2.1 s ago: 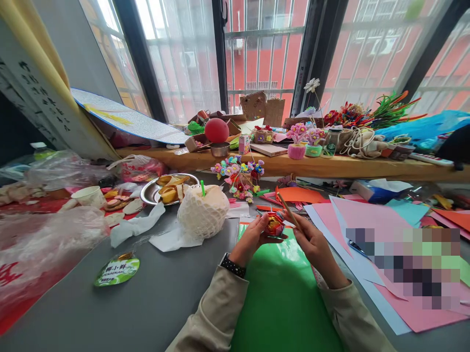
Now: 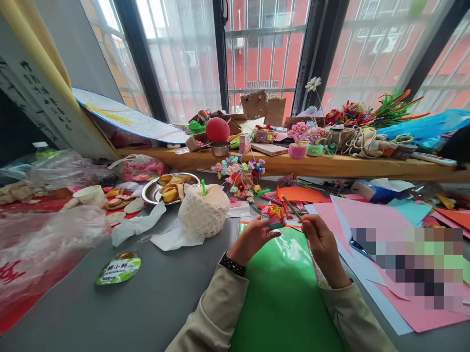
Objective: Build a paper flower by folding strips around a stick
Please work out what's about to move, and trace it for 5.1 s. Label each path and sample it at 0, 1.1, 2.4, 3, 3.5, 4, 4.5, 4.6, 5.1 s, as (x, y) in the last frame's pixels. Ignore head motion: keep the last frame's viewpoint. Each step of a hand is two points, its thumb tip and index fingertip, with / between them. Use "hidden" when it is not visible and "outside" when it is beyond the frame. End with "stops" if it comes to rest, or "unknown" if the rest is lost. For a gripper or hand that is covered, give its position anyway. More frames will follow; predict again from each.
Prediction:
thin wooden stick: (300, 218) (288, 235) (290, 232) (289, 232) (290, 234) (292, 235) stops
left hand: (268, 221)/(274, 216) (269, 213)/(281, 220) (284, 234)/(277, 210) stops
right hand: (303, 223)/(299, 224) (285, 236)/(287, 235) (287, 230)/(289, 232) (286, 232)/(286, 232) (285, 232)/(288, 236) (285, 232)/(290, 238) (286, 232)/(288, 238) (287, 230)/(288, 237) (286, 230)/(286, 232)

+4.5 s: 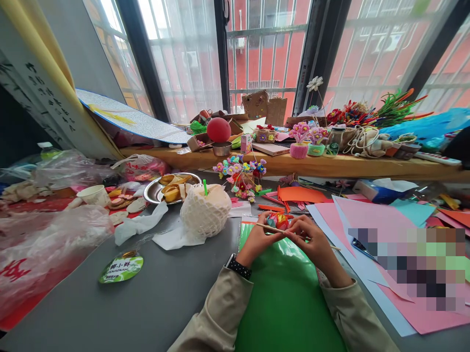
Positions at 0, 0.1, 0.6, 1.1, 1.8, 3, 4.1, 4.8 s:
right hand: (287, 232)/(290, 238) (288, 230)/(289, 237) (287, 230)/(287, 232) (287, 229)/(287, 233) (286, 234)/(291, 238) (286, 231)/(288, 235) (284, 235)/(289, 238) (285, 232)/(285, 218)

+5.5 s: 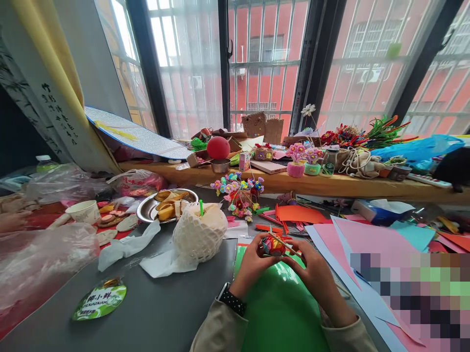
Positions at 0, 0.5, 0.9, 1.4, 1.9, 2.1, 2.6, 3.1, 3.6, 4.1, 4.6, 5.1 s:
multicolored folded paper flower: (272, 245) (273, 245) (273, 245) (271, 242) (271, 242) (272, 240) (268, 244) (278, 238) (279, 246) (281, 247) (284, 252) (286, 258)
left hand: (283, 259)/(273, 237) (283, 259)/(274, 236) (283, 259)/(274, 235) (281, 256)/(271, 233) (280, 254)/(270, 232) (281, 255)/(269, 230) (278, 248)/(266, 245) (281, 250)/(270, 233) (281, 254)/(284, 248) (281, 255)/(284, 249) (279, 255)/(284, 253) (285, 260)/(285, 256)
right hand: (284, 257)/(285, 242) (285, 256)/(283, 254) (286, 255)/(282, 254) (288, 254)/(283, 255) (287, 254)/(284, 254) (288, 253)/(284, 253) (286, 255)/(284, 252) (292, 253)/(288, 256) (289, 255)/(287, 258) (288, 257)/(286, 260) (285, 260)/(283, 251) (291, 257)/(288, 255)

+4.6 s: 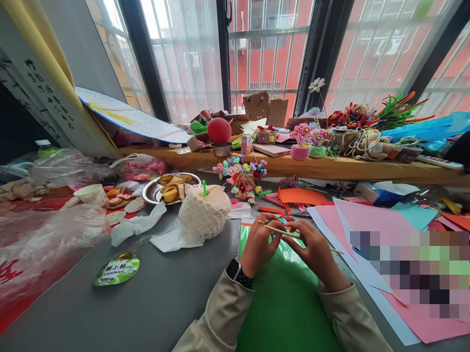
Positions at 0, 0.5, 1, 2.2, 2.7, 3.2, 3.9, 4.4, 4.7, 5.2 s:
multicolored folded paper flower: (286, 230) (288, 235) (284, 259) (284, 261) (283, 256) (284, 248) (285, 245) (284, 245) (284, 244) (288, 236)
thin wooden stick: (300, 238) (303, 235) (302, 243) (299, 244) (299, 240) (303, 237) (302, 235) (303, 235) (302, 235) (305, 230)
left hand: (281, 233)/(285, 231) (286, 237)/(287, 233) (288, 244)/(284, 242) (284, 245)/(283, 244) (283, 242)/(280, 239) (284, 236)/(283, 232) (290, 249)/(290, 236) (291, 248)/(287, 236) (291, 251)/(288, 234) (290, 240)/(286, 230)
right hand: (286, 237)/(284, 229) (292, 234)/(289, 233) (288, 241)/(288, 242) (285, 243)/(293, 254) (286, 239)/(285, 243) (290, 234)/(286, 234) (292, 236)/(290, 237) (292, 235)/(289, 235) (291, 236)/(292, 239) (296, 229)/(294, 229)

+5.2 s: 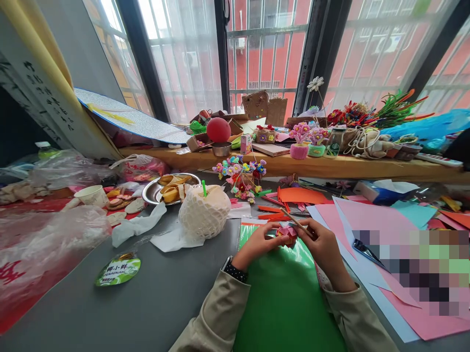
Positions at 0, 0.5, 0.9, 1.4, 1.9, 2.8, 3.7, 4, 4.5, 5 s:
left hand: (289, 239)/(285, 229) (288, 240)/(284, 226) (290, 241)/(284, 227) (287, 239)/(284, 226) (291, 241)/(284, 229) (290, 237)/(283, 227) (286, 231)/(283, 229) (285, 229)/(286, 232) (285, 230)/(286, 232) (287, 231)/(287, 234)

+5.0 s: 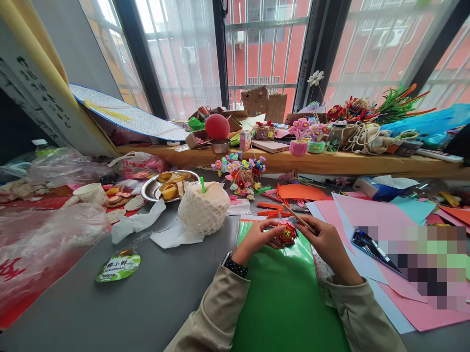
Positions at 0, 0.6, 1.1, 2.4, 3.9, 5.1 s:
multicolored folded paper flower: (286, 234) (285, 233) (285, 232) (286, 231) (273, 220) (274, 222)
thin wooden stick: (306, 226) (305, 226) (303, 226) (305, 229) (301, 230) (294, 235)
left hand: (286, 227)/(286, 230) (284, 226)/(285, 228) (287, 230)/(285, 228) (291, 238)/(284, 225) (282, 225)/(277, 214) (279, 220)/(270, 215)
right hand: (297, 225)/(291, 219) (297, 226)/(290, 220) (296, 226)/(289, 220) (295, 227)/(289, 223) (289, 227)/(286, 221) (286, 233)/(283, 231)

